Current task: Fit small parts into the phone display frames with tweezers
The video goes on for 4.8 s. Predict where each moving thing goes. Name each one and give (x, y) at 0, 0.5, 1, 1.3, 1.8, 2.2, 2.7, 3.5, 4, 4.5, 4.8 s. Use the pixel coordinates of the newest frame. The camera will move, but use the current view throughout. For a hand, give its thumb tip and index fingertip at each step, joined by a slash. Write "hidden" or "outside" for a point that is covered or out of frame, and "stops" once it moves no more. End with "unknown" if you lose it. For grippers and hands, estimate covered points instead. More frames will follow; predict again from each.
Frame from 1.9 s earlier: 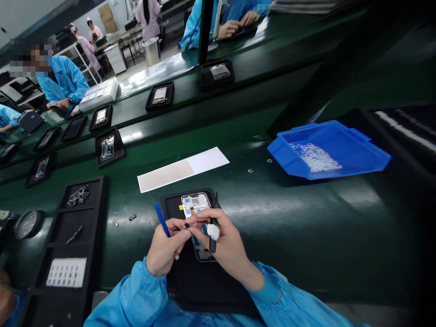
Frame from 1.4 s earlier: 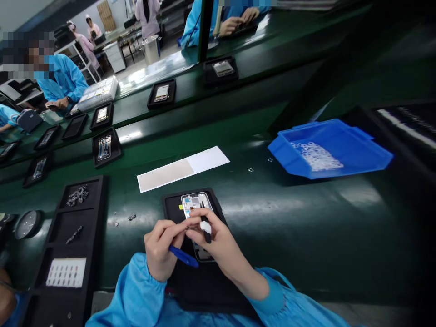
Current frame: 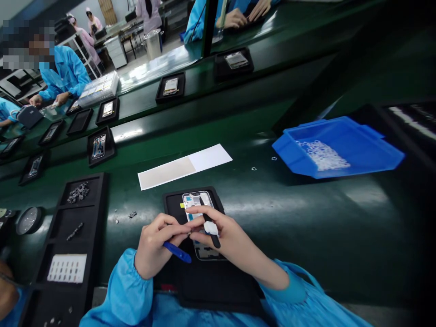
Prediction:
blue stick tool with cream tip: (172, 249) (177, 252) (145, 246) (144, 224) (163, 218) (166, 218) (165, 217) (159, 218) stops
black tweezers with white wrap: (211, 227) (211, 224) (206, 235) (209, 227) (211, 228) (208, 228) (206, 228) (206, 228) (205, 226) (206, 224) (206, 223)
tiny black part: (189, 233) (188, 232) (185, 234) (178, 222) (178, 221) (177, 222) (177, 221) (179, 221) (176, 220) (176, 222) (180, 225)
left hand: (183, 232)/(190, 229) (180, 230)/(187, 225) (153, 241)/(172, 247) (142, 210)/(154, 227) (160, 216)/(164, 213) (164, 216)/(170, 215) (164, 215)/(168, 214) (162, 214)/(161, 213) (160, 217)/(161, 214) (161, 213)/(161, 212) (160, 214)/(157, 211)
right hand: (189, 232)/(183, 213) (189, 228)/(184, 212) (185, 233)/(180, 216) (187, 228)/(184, 209) (184, 223)/(187, 212) stops

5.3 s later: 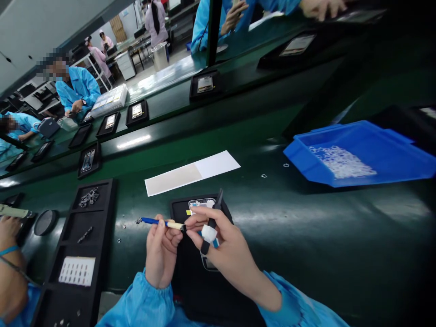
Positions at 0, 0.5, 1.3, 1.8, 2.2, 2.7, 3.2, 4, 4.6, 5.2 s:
black tweezers with white wrap: (210, 231) (211, 230) (215, 232) (211, 233) (208, 235) (210, 233) (209, 241) (203, 219) stops
left hand: (165, 220)/(163, 218) (167, 221)/(164, 218) (165, 221)/(163, 220) (164, 219)/(162, 219) (166, 219)/(165, 221) (166, 217)/(166, 221) (166, 219)/(168, 221) (168, 218)/(170, 218) stops
right hand: (190, 228)/(189, 211) (187, 229)/(189, 210) (190, 229)/(194, 213) (189, 226)/(192, 215) (194, 228)/(189, 216) (192, 229)/(191, 213) (193, 234)/(188, 222) (186, 232)/(181, 206) stops

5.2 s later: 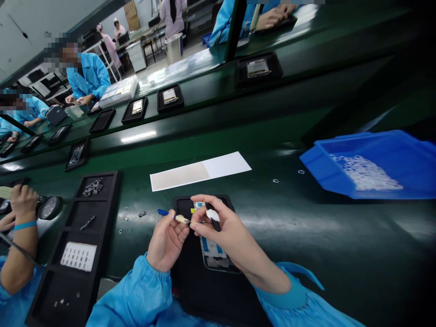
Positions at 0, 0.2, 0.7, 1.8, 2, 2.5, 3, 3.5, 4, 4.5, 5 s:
blue stick tool with cream tip: (172, 215) (172, 215) (172, 216) (170, 215) (169, 215) (165, 217) (171, 217) (174, 218) (174, 218) (168, 216) (160, 216)
black tweezers with white wrap: (213, 215) (212, 215) (212, 216) (212, 218) (213, 220) (215, 222) (212, 222) (208, 227) (206, 229) (207, 226) (215, 219)
tiny black part: (189, 223) (188, 223) (188, 223) (188, 222) (188, 223) (187, 227) (184, 225) (179, 221) (179, 221) (183, 221) (189, 224)
left hand: (172, 212)/(176, 214) (174, 211)/(176, 214) (175, 210)/(176, 214) (172, 210)/(173, 213) (172, 208)/(171, 214) (169, 212)/(165, 212) (172, 213)/(174, 213) (173, 214)/(177, 215) (173, 215)/(179, 215) (169, 211)/(170, 212) (165, 214)/(159, 210)
right hand: (192, 221)/(190, 200) (191, 223)/(189, 202) (191, 222)/(188, 201) (190, 222)/(191, 202) (190, 221)/(192, 203) (190, 225)/(194, 205) (189, 220)/(190, 206) (186, 225)/(187, 208) (186, 224)/(185, 208) (186, 224)/(189, 207) (192, 218)/(194, 204)

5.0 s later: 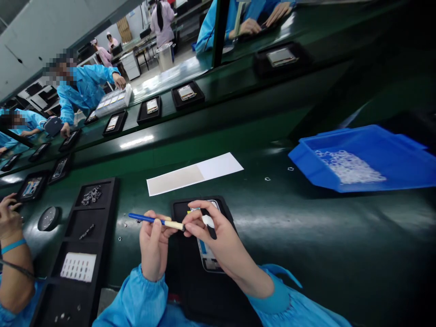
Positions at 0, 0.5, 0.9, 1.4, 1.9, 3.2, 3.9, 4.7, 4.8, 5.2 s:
blue stick tool with cream tip: (156, 221) (155, 222) (156, 224) (161, 218) (162, 212) (181, 215) (186, 212) (169, 196) (158, 199) (204, 231)
black tweezers with white wrap: (208, 221) (205, 221) (207, 221) (209, 222) (224, 211) (230, 211) (229, 213) (227, 213) (227, 213) (274, 201)
tiny black part: (184, 227) (185, 227) (186, 229) (179, 225) (198, 211) (212, 211) (216, 209) hidden hidden hidden
left hand: (161, 218)/(155, 215) (160, 220)/(155, 217) (161, 222)/(156, 218) (163, 215)/(161, 211) (177, 209)/(165, 208) (198, 214)/(193, 211) (203, 212)/(201, 208) (186, 196)/(181, 195) (177, 197)/(179, 200) (192, 220)/(203, 213)
right hand: (185, 221)/(188, 207) (186, 219)/(186, 203) (185, 223)/(186, 203) (190, 223)/(187, 202) (229, 210)/(210, 197) (229, 217)/(221, 209) (230, 218)/(221, 210) (224, 217)/(217, 212) (226, 216)/(219, 211) (257, 191)/(238, 187)

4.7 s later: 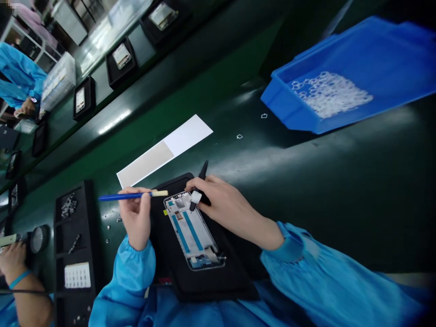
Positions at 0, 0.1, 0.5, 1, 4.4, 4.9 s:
blue stick tool with cream tip: (134, 195) (117, 206) (178, 213) (173, 235) (132, 238) (132, 238)
black tweezers with white wrap: (198, 192) (197, 192) (236, 173) (210, 190) hidden hidden
left hand: (147, 193)/(142, 193) (138, 198)/(139, 200) (167, 207)/(178, 195) (168, 217)/(177, 207) (81, 249)/(82, 241) (82, 245)/(84, 239)
right hand: (196, 196)/(188, 193) (197, 195)/(188, 193) (215, 168)/(200, 163) (190, 192)/(196, 194) unknown

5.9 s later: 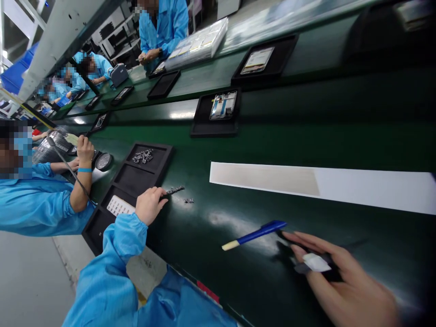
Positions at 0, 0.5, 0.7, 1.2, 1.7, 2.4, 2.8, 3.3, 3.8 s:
black tweezers with white wrap: (317, 263) (241, 227) (193, 199) (193, 198) (278, 236) (367, 252) (365, 252) (360, 252) (348, 249)
strip of small black parts: (173, 191) (179, 191) (178, 191) (180, 190) stops
tiny black part: hidden hidden hidden (174, 194) (236, 220) (299, 233) (303, 234) (301, 234) (301, 241)
left hand: (164, 200)/(165, 196) (168, 195)/(171, 192) (172, 194)/(175, 191) (172, 191)/(180, 192) (239, 219)/(234, 215) (284, 227)/(295, 231) (295, 235)/(295, 236) (292, 232)/(294, 237) (291, 236)/(295, 241)
right hand: (291, 251)/(290, 236) (233, 222)/(223, 207) (193, 201)/(181, 191) (186, 196)/(179, 189) (247, 222)/(251, 213) (319, 231)/(316, 227) (321, 233)/(320, 227) (320, 234)/(314, 227) (316, 235)/(298, 226)

